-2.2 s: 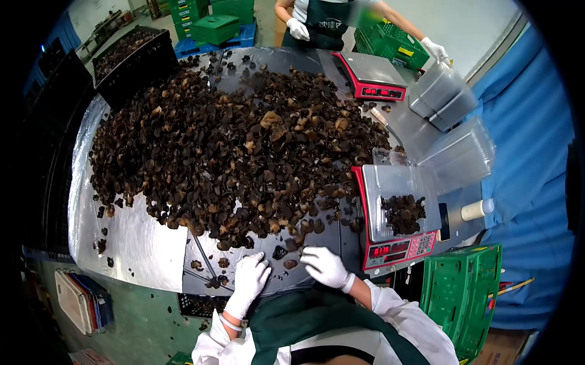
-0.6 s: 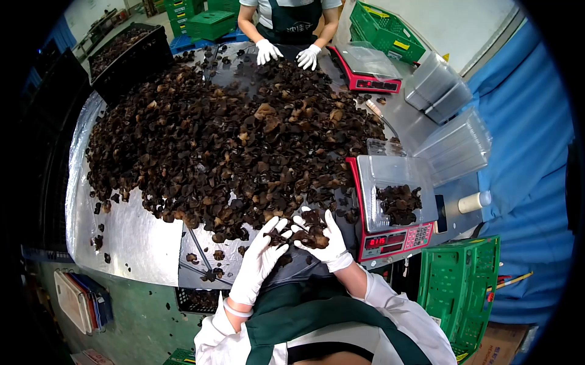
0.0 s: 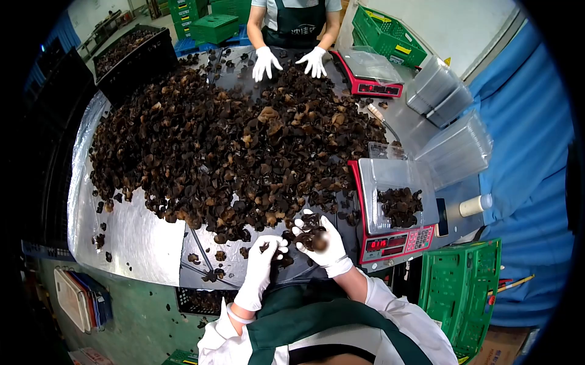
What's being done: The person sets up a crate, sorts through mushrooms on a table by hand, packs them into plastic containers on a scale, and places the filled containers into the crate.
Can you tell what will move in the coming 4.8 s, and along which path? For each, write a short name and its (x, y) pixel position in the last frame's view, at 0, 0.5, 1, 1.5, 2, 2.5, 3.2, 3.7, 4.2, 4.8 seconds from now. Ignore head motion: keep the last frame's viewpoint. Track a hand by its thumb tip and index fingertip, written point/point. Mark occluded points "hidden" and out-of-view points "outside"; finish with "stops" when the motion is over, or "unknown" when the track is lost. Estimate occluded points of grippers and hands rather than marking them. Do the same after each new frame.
handful of dark wood ear mushrooms: (311, 234) (302, 236) (306, 235) (298, 251) (299, 233) (314, 237) (339, 244) (398, 206) stops
left hand: (275, 244)/(279, 238) (288, 241)/(293, 234) (273, 238)/(273, 231) (281, 246)/(282, 240) (247, 251)/(246, 258) (287, 252)/(284, 243) (339, 236)/(340, 231) (394, 195)/(396, 190) (355, 209)/(355, 202) (373, 222)/(370, 205)
right hand: (324, 217)/(306, 211) (316, 218)/(297, 211) (313, 220)/(302, 211) (298, 237)/(289, 237) (299, 234)/(300, 227) (311, 230)/(308, 229) (345, 242)/(348, 229) (412, 220)/(421, 194) (432, 223)/(439, 200) (431, 204)/(440, 186)

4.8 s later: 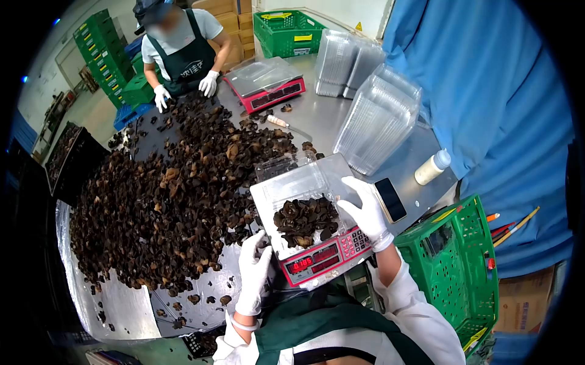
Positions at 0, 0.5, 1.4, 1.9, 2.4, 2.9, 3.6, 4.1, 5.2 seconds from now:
clear plastic clamshell container: (298, 203) (296, 203) (303, 222) (299, 247) (294, 280) (481, 235) hidden hidden hidden
clear plastic clamshell container: hidden hidden hidden hidden hidden hidden hidden (386, 102) (328, 197)
handful of dark wood ear mushrooms: (305, 220) (305, 220) (303, 222) (300, 250) (293, 283) (477, 236) hidden hidden hidden
left hand: (272, 250)/(264, 234) (279, 250)/(274, 232) (273, 255)/(275, 247) (270, 262)/(266, 258) (246, 259)/(249, 250) (281, 251)/(282, 238) (289, 283)/(286, 273) (219, 322)/(212, 318) (186, 310)/(172, 302)
right hand: (334, 209)/(342, 182) (312, 218)/(312, 207) (338, 228)/(341, 225) (335, 248)/(334, 244) (326, 269)/(329, 242) (478, 251)/(497, 238) (410, 125)/(413, 118) (407, 109)/(414, 115) (242, 285)/(236, 276)

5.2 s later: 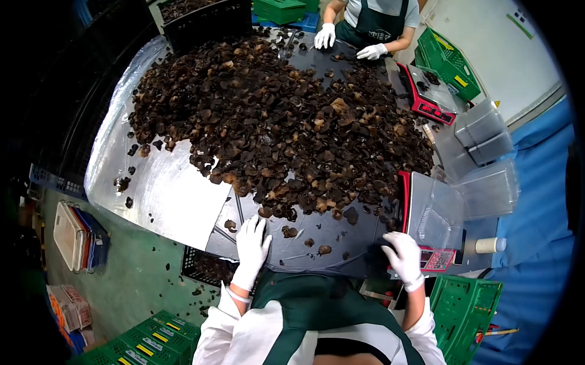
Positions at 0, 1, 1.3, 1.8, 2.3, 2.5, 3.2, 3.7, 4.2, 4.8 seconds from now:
brown wood ear mushroom piece: hidden hidden hidden hidden (355, 236) (358, 236) (344, 246) (342, 250) stops
left hand: (270, 239)/(263, 222) (295, 245)/(299, 229) (303, 251)/(305, 241) (300, 233)/(301, 226) (318, 241)/(320, 233) (328, 242)/(330, 235) (337, 250)/(338, 247) stops
right hand: (386, 248)/(389, 238) (319, 227)/(305, 215) (344, 252)/(341, 227) (364, 234)/(367, 222) (353, 245)/(357, 230) (361, 243)/(358, 229) (347, 253)/(352, 244) (340, 259)/(347, 245) stops

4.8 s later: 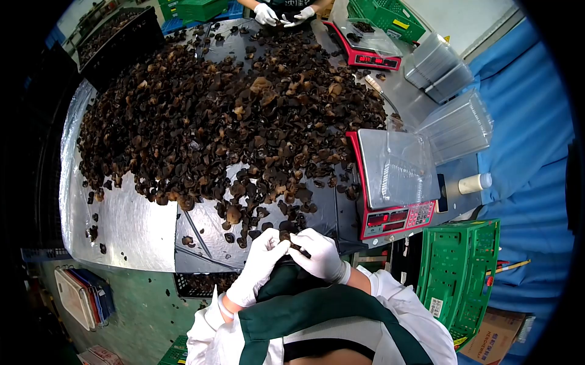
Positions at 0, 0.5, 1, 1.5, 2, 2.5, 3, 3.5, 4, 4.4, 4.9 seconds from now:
brown wood ear mushroom piece: (289, 240) (201, 270) hidden hidden hidden hidden hidden hidden hidden hidden hidden
handful of dark wood ear mushrooms: hidden hidden hidden hidden (275, 239) (265, 243) (274, 228) (344, 205) (419, 184) (403, 187) (407, 187)
left hand: (287, 243)/(287, 239) (204, 276)/(201, 275) (225, 252)/(221, 246) (243, 242)/(240, 236) (227, 260)/(239, 258) (263, 263)/(250, 232) (263, 240)/(261, 225) (278, 202)/(289, 194) (416, 186)/(413, 164) (304, 215)/(293, 197) (225, 246)/(218, 234)
right hand: (290, 250)/(291, 237) (298, 210)/(298, 203) (313, 196)/(312, 195) (295, 200)/(299, 199) (271, 221)/(267, 204) (277, 257)/(266, 230) (280, 226)/(276, 217) (359, 188)/(342, 185) (422, 180)/(425, 171) (414, 181)/(417, 168) (245, 202)/(236, 180)

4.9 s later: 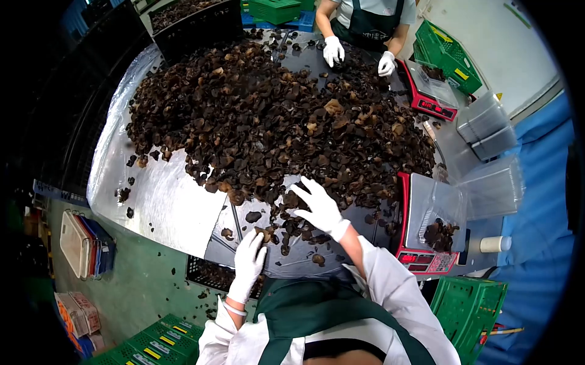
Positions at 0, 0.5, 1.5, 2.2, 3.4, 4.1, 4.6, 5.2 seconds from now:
handful of dark wood ear mushrooms: hidden hidden hidden (291, 247) (276, 242) (331, 239) (326, 238) (266, 232)
left hand: (264, 248)/(261, 235) (273, 256)/(273, 245) (264, 253)/(257, 234) (249, 254)/(255, 242) (262, 231)/(277, 233) (317, 242)/(326, 222) (304, 221)/(325, 215) (243, 224)/(260, 213)
right hand: (298, 213)/(295, 190) (323, 250)/(318, 245) (301, 247)/(293, 222) (312, 266)/(312, 233) (359, 219)/(344, 214) (357, 225)/(344, 211) (369, 227)/(342, 222) (354, 241)/(356, 235)

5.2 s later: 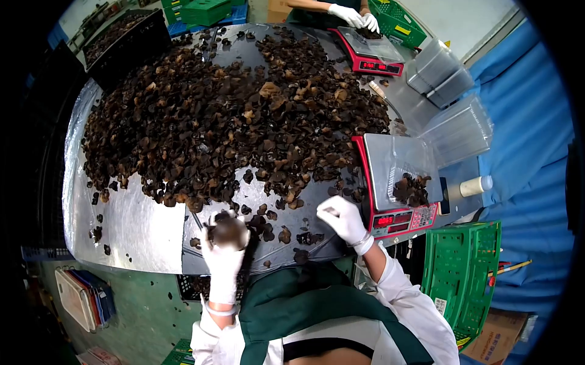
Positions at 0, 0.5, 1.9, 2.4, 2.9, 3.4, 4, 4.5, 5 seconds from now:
handful of dark wood ear mushrooms: (227, 231) (202, 247) (202, 251) (200, 255) (214, 241) (268, 212) (407, 170) (435, 181) (445, 185)
handful of dark wood ear mushrooms: (261, 225) (261, 225) (261, 225) (253, 223) (278, 214) (323, 211) (436, 186) (444, 185) (453, 187)
left hand: (203, 229)/(216, 214) (181, 251)/(191, 234) (179, 254)/(191, 238) (178, 259)/(188, 242) (191, 240)/(207, 224) (240, 206)/(258, 193) (390, 156)/(399, 154) (420, 180)/(419, 166) (399, 193)/(402, 185)
right hand: (318, 218)/(319, 211) (312, 234)/(308, 233) (285, 226)/(285, 223) (252, 238)/(246, 224) (280, 205)/(265, 202) (327, 200)/(313, 190) (442, 181)/(437, 166) (458, 175)/(441, 167) (443, 195)/(421, 185)

